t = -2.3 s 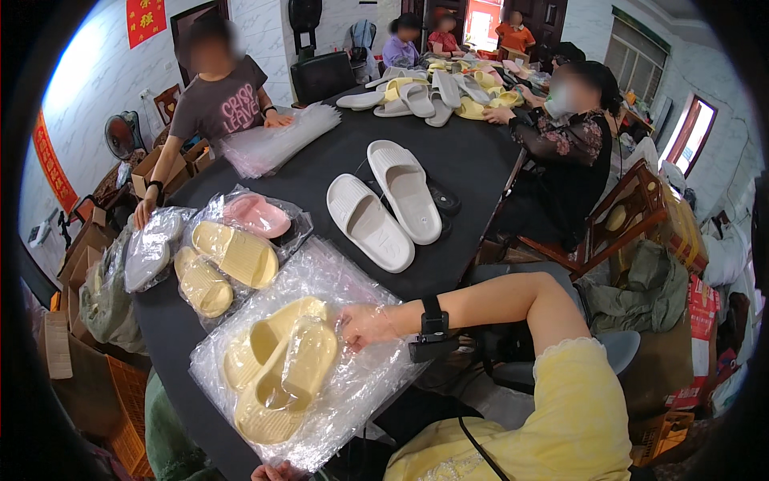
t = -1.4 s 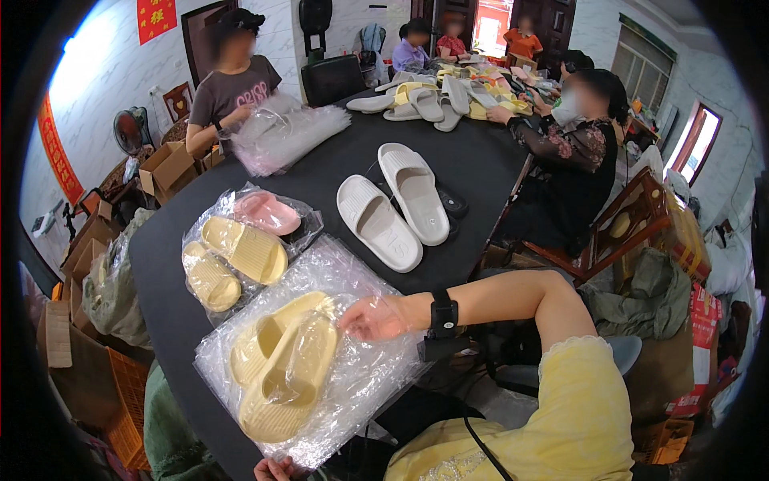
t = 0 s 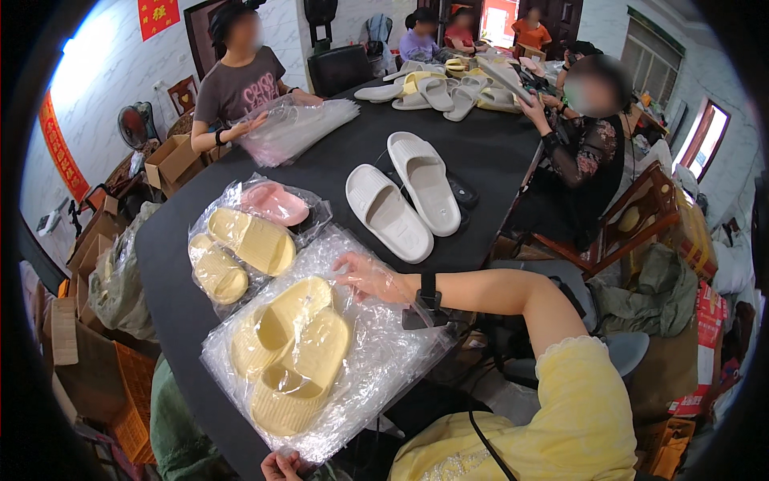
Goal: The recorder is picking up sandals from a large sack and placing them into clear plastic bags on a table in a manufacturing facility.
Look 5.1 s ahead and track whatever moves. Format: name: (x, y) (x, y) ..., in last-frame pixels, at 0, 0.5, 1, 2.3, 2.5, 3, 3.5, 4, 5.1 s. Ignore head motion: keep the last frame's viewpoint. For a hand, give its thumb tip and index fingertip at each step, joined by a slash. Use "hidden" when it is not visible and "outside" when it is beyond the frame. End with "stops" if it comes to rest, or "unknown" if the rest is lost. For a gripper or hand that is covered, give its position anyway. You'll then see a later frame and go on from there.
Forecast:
pair of yellow slide sandals: (291, 355) (291, 355) (291, 355) (295, 358) (341, 304) (431, 164) (354, 329) (378, 305) (386, 306)
clear plastic bag: (322, 349) (312, 353) (308, 357) (302, 361) (306, 359) (299, 362) (299, 362) (299, 362) (313, 355)
left hand: (279, 457)/(283, 454) (278, 457)/(279, 455) (290, 457)/(268, 449) (333, 418)/(281, 417) (337, 416)/(288, 413) (345, 419)/(286, 416) (322, 417)/(288, 408) (303, 451)/(276, 434) (193, 337)/(198, 345)
right hand: (336, 283)/(331, 276) (390, 325)/(367, 279) (406, 319)/(391, 301) (314, 353)/(305, 340) (367, 292)/(364, 284) (578, 241)/(570, 243) (399, 322)/(369, 316) (392, 298)/(379, 299) (393, 311)/(381, 306)

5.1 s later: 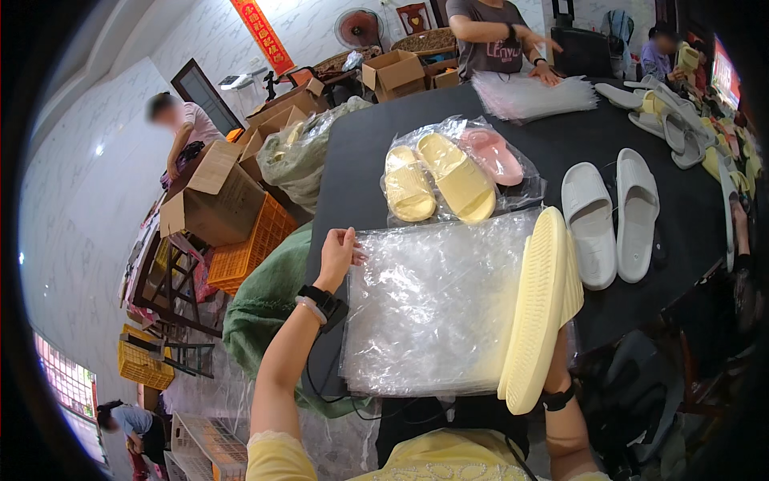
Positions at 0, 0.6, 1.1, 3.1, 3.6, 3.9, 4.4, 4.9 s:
pair of yellow slide sandals: (541, 310) (537, 308) (540, 309) (433, 316) (513, 267) (535, 259) (409, 309) (403, 337)
left hand: (352, 229)/(352, 237) (357, 249)/(362, 260) (358, 254)/(353, 246) (418, 369)/(402, 337) (417, 368)/(388, 329) (421, 373)/(389, 329) (425, 379)/(403, 337) (419, 379)/(398, 341)
right hand: (540, 317)/(533, 305) (542, 307)/(529, 301) (541, 311)/(530, 302) (436, 317)/(447, 310) (517, 264)/(525, 255) (547, 250)/(554, 251) (410, 307)/(421, 300) (407, 336)/(422, 330)

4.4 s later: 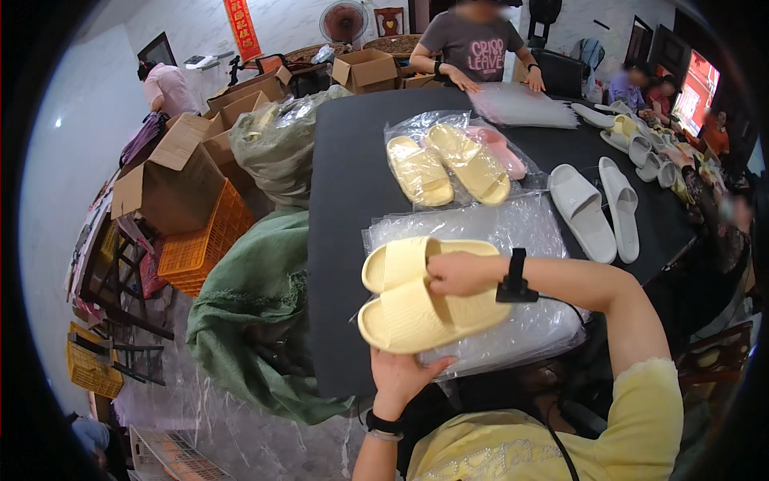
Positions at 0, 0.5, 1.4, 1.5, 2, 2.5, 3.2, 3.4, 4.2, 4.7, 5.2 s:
pair of yellow slide sandals: (430, 293) (426, 323) (570, 222) (573, 211) (490, 262) stops
bagged black sandals: hidden hidden hidden hidden hidden (276, 358) (287, 360) (276, 361) (202, 196) (395, 134) (395, 134)
left hand: (453, 365)/(424, 324) (445, 366)/(419, 329) (443, 364)/(405, 319) (443, 363)/(404, 320) (453, 357)/(414, 313) (294, 367)/(281, 373) (279, 366)/(269, 368) (262, 366)/(256, 370) (162, 268)/(143, 240) (268, 203)/(280, 208) (278, 354)/(278, 353)
right hand: (434, 291)/(438, 285) (433, 321)/(443, 315) (577, 211)/(580, 211) (581, 208)/(576, 209) (517, 258)/(503, 237) (453, 376)/(443, 371) (456, 382)/(445, 379) (452, 380)/(439, 376) (429, 386)/(417, 377) (433, 385)/(422, 377) (450, 379)/(438, 376)

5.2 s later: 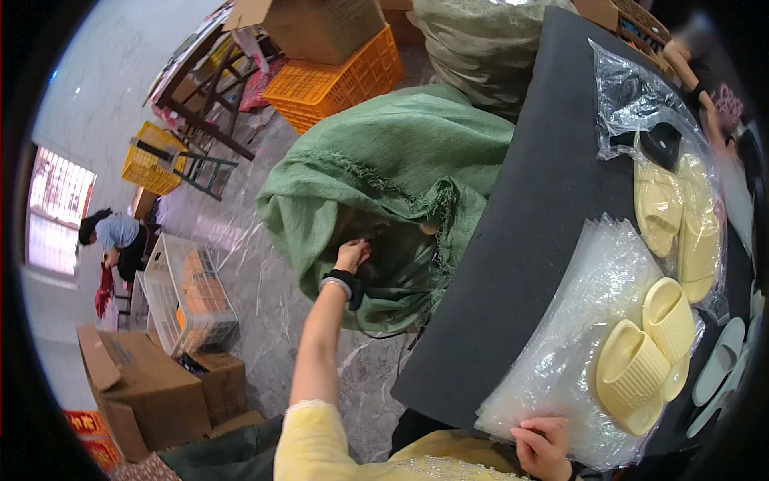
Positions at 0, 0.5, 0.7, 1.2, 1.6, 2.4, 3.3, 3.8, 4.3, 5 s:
bunch of bagged yellow and grey sandals: hidden hidden hidden hidden hidden (317, 281) (284, 267) (182, 101) hidden (666, 123)
right hand: (520, 437)/(515, 431) (511, 445)/(511, 436) (510, 450)/(510, 435) (508, 449)/(509, 432) (511, 433)/(511, 425) (513, 419)/(510, 412) (516, 414)/(515, 410) (506, 412)/(509, 407) (493, 416)/(497, 410) (496, 416)/(498, 410)

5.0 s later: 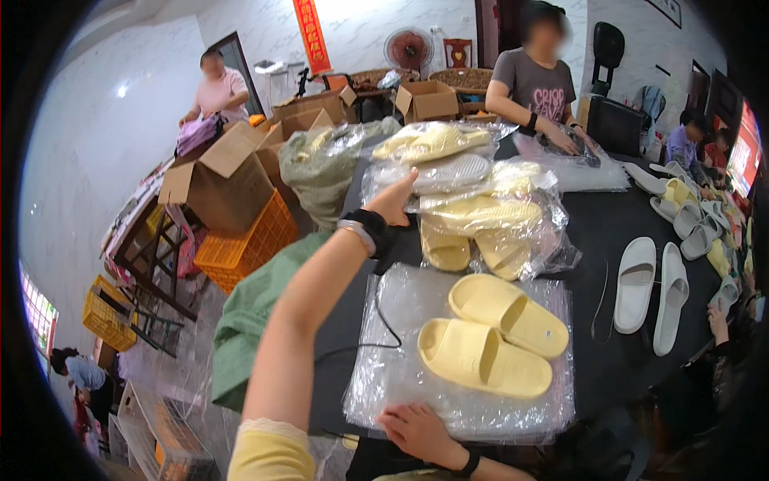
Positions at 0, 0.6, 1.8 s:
left hand: (425, 172)/(412, 190) (277, 407)/(287, 412) (300, 393)/(296, 384)
right hand: (390, 426)/(384, 417) (409, 411)/(399, 406) (393, 437)/(384, 420)

